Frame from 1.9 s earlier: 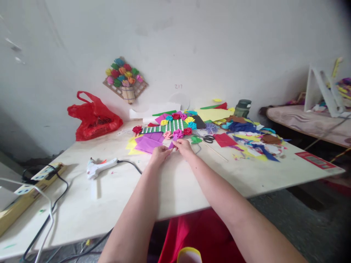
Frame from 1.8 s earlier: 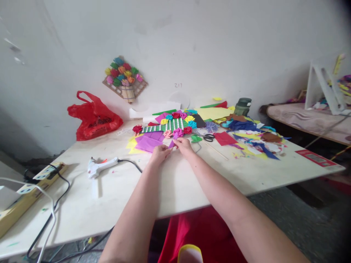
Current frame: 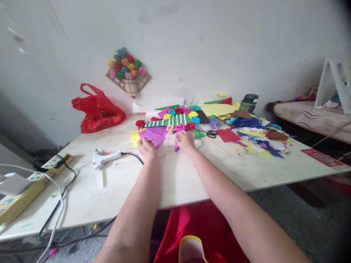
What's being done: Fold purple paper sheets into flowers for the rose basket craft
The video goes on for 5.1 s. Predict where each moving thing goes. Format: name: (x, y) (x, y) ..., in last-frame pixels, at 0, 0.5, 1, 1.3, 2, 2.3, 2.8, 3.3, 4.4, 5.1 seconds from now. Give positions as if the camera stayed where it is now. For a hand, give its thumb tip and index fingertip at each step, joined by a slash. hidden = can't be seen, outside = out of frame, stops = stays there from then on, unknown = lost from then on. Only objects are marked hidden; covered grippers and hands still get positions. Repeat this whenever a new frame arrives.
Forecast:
square purple paper sheet: (153, 138) (153, 138) (153, 136) (156, 134) (168, 137) (171, 138) (175, 139) (175, 143) (176, 150) (177, 150)
left hand: (145, 140)/(146, 138) (145, 140)/(146, 139) (145, 139)/(147, 139) (150, 136)/(149, 138) (161, 135)/(154, 130) (162, 132)/(162, 134) (168, 135)/(165, 139) (168, 134)/(167, 136) (171, 141)/(167, 132) (174, 141)/(170, 143)
right hand: (175, 139)/(175, 136) (159, 153)/(156, 150) (166, 141)/(162, 136) (171, 134)/(169, 132) (180, 131)/(180, 131) (181, 131)/(180, 131) (183, 127)/(182, 127) (179, 133)/(180, 133) (177, 140)/(176, 138) (181, 131)/(178, 136)

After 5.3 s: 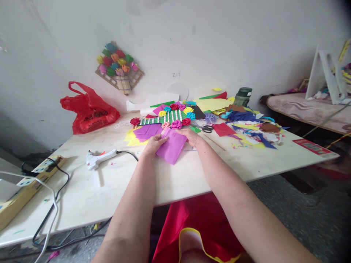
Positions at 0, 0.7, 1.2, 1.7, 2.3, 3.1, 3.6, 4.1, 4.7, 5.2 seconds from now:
left hand: (170, 138)/(165, 141) (168, 139)/(166, 138) (166, 138)/(167, 135) (166, 138)/(168, 135) (166, 138)/(167, 136) (169, 138)/(168, 133) (170, 138)/(169, 133) (168, 135)/(170, 139) (172, 140)/(167, 145) (173, 144)/(171, 144)
right hand: (175, 130)/(174, 133) (176, 136)/(174, 133) (178, 135)/(175, 132) (177, 135)/(173, 131) (177, 136)/(174, 133) (178, 129)/(174, 131) (173, 133)/(177, 136) (174, 136)/(176, 138) stops

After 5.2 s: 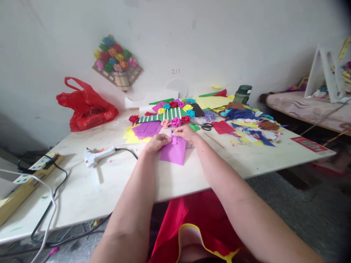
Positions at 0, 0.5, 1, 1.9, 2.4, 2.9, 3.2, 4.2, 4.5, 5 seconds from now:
square purple paper sheet: (173, 149) (175, 148) (173, 149) (173, 140) (173, 140) (174, 138) (175, 140) (172, 142) stops
left hand: (173, 141)/(171, 142) (171, 145)/(173, 140) (172, 140)/(169, 142) (167, 133)/(165, 136) (167, 131)/(162, 139) unknown

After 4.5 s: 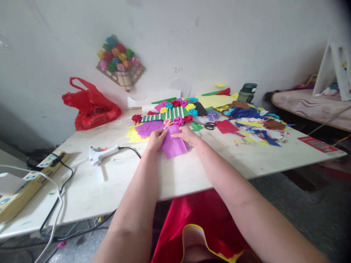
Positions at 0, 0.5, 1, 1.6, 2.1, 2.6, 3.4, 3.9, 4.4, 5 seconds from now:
right hand: (170, 136)/(172, 135) (171, 136)/(171, 132) (172, 135)/(172, 132) (171, 136)/(171, 133) (171, 136)/(171, 134) (171, 137)/(171, 133) (172, 131)/(178, 134) (173, 130)/(172, 132) (173, 132)/(169, 128) (172, 135)/(167, 133)

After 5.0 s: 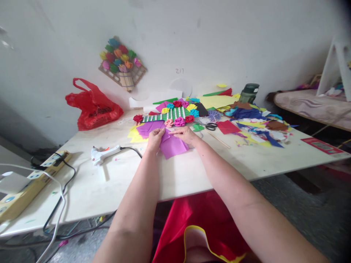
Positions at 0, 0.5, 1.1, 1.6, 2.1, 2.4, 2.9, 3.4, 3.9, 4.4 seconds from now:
left hand: (166, 129)/(165, 134) (165, 129)/(162, 134) (170, 131)/(169, 131) (171, 131)/(169, 131) (172, 133)/(169, 133) (172, 135)/(169, 132) (173, 135)/(168, 134) (172, 135)/(168, 135) (168, 129)/(166, 135) (173, 131)/(169, 137)
right hand: (173, 136)/(168, 134) (173, 136)/(168, 135) (175, 126)/(172, 129) (171, 135)/(180, 137) (172, 136)/(177, 137) (171, 136)/(178, 137) (171, 139)/(179, 139) stops

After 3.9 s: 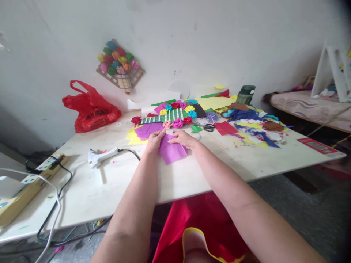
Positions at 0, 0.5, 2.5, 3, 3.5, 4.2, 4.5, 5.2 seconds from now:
left hand: (166, 131)/(164, 137) (170, 133)/(167, 139) (173, 138)/(170, 139) (176, 140)/(170, 142) (172, 136)/(168, 139) (169, 132)/(161, 137) unknown
right hand: (168, 143)/(174, 141) (168, 141)/(174, 140) (171, 133)/(176, 138) (171, 133)/(172, 135) (172, 130)/(170, 134) (171, 133)/(175, 136) (172, 133)/(175, 137) (170, 137)/(169, 132)

